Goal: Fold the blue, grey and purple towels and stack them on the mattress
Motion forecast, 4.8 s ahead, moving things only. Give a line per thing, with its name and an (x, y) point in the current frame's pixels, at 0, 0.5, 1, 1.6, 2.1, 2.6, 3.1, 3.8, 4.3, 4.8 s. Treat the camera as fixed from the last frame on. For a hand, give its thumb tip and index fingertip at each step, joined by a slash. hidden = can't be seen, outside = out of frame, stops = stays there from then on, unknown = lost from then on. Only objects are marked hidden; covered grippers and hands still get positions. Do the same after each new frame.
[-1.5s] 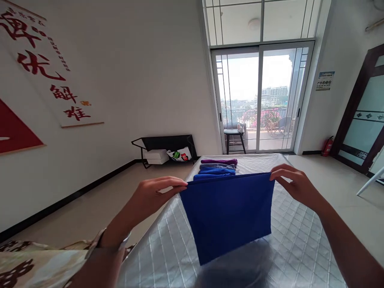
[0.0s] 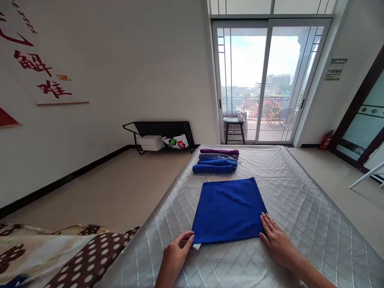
blue towel: (229, 210) (232, 212) (231, 219) stops
left hand: (194, 234)/(195, 235) (194, 236)/(193, 238) (193, 246)/(193, 247) (257, 239)/(255, 224) (213, 243)/(205, 224) (214, 235)/(209, 217) (251, 215)/(247, 201) (212, 205)/(204, 196) (224, 203)/(218, 191) (233, 196)/(230, 188)
right hand: (258, 234)/(256, 217) (280, 241)/(266, 237) (269, 239)/(262, 230) (259, 239)/(259, 222) (258, 238)/(260, 222) (254, 215)/(254, 202) (252, 211)/(255, 199) (253, 197)/(256, 189) (251, 193)/(255, 185) (252, 193)/(254, 185)

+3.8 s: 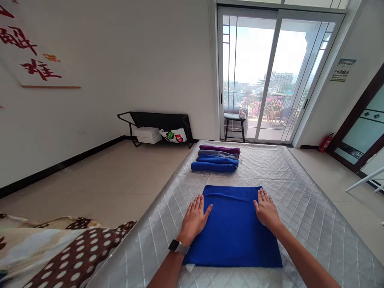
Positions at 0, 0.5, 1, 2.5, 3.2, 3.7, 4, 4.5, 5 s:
left hand: (211, 206)/(203, 195) (224, 205)/(218, 191) (233, 197)/(229, 187) (255, 198)/(254, 189) (219, 192)/(212, 184) (214, 192)/(210, 184) (234, 199)/(232, 188) (224, 204)/(219, 194) (203, 209)/(200, 198)

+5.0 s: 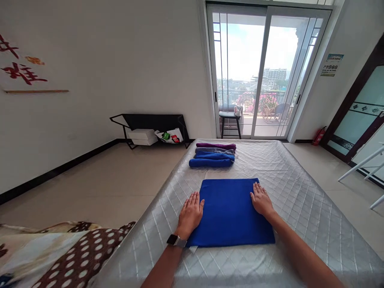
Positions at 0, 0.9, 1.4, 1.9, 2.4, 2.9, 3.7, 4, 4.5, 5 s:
left hand: (203, 201)/(200, 192) (247, 214)/(245, 199) (207, 215)/(201, 200) (217, 217)/(212, 201) (244, 238)/(242, 216) (198, 235)/(189, 218) (243, 202)/(239, 190) (214, 200)/(208, 188) (212, 199)/(205, 189) (232, 197)/(227, 186)
right hand: (251, 193)/(252, 184) (252, 209)/(253, 197) (252, 208)/(254, 196) (256, 222)/(258, 207) (256, 223)/(257, 208) (257, 220)/(257, 206) (251, 201)/(253, 191) (251, 201)/(253, 191) (248, 187)/(251, 179) (248, 185)/(251, 177)

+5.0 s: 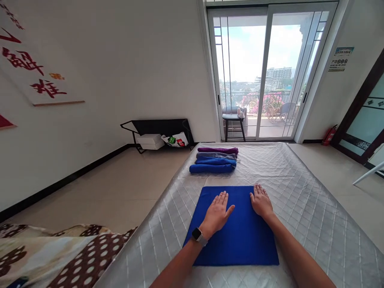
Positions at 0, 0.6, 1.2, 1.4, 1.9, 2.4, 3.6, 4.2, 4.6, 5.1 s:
left hand: (232, 206)/(227, 194) (214, 194)/(209, 185) (213, 194)/(207, 185) (211, 194)/(206, 185) (251, 210)/(250, 198) (208, 206)/(202, 196) (248, 225)/(245, 208) (202, 233)/(196, 213) (235, 243)/(235, 220) (222, 252)/(224, 228)
right hand: (250, 193)/(254, 184) (251, 193)/(254, 184) (251, 201)/(255, 191) (251, 203)/(255, 192) (250, 204)/(253, 193) (251, 203)/(254, 193) (253, 216)/(255, 203) (255, 220)/(257, 206) (257, 234)/(259, 217) (255, 235)/(259, 217)

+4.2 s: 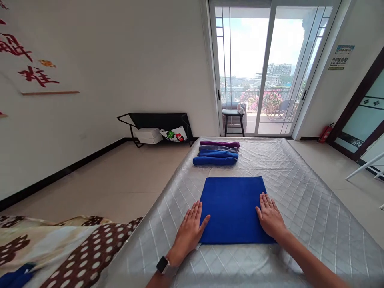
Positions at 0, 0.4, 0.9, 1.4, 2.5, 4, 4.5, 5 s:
blue towel: (233, 209) (233, 209) (233, 209) (234, 210) (258, 233) (265, 153) stops
blue towel: (214, 161) (214, 161) (214, 161) (214, 161) (214, 161) (214, 161) (214, 160) (215, 186)
left hand: (207, 218)/(202, 201) (240, 226)/(240, 205) (227, 234)/(229, 213) (198, 246)/(201, 240) (193, 217)/(203, 227) (240, 177)/(243, 176) (204, 190)/(208, 187) (213, 188)/(216, 182)
right hand: (257, 207)/(258, 195) (259, 219)/(261, 204) (258, 219)/(260, 205) (277, 238)/(270, 241) (344, 227)/(328, 208) (279, 164)/(275, 163) (232, 164)/(230, 159) (239, 198)/(228, 194)

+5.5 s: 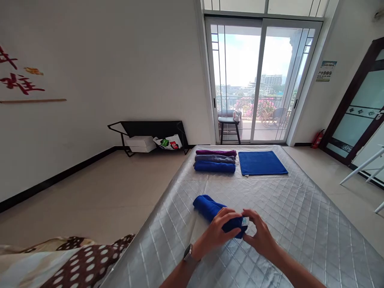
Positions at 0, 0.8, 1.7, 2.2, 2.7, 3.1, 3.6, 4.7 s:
blue towel: (218, 214) (219, 212) (221, 209) (247, 244) (243, 183) (241, 215) (243, 227) (242, 227)
left hand: (238, 228)/(240, 215) (237, 226)/(237, 229) unknown
right hand: (245, 232)/(242, 211) (242, 227)/(243, 215) (327, 201)/(320, 192) (339, 199)/(334, 195) (351, 187)/(344, 182) (318, 233)/(319, 239) (321, 241)/(321, 243) (282, 196)/(283, 188)

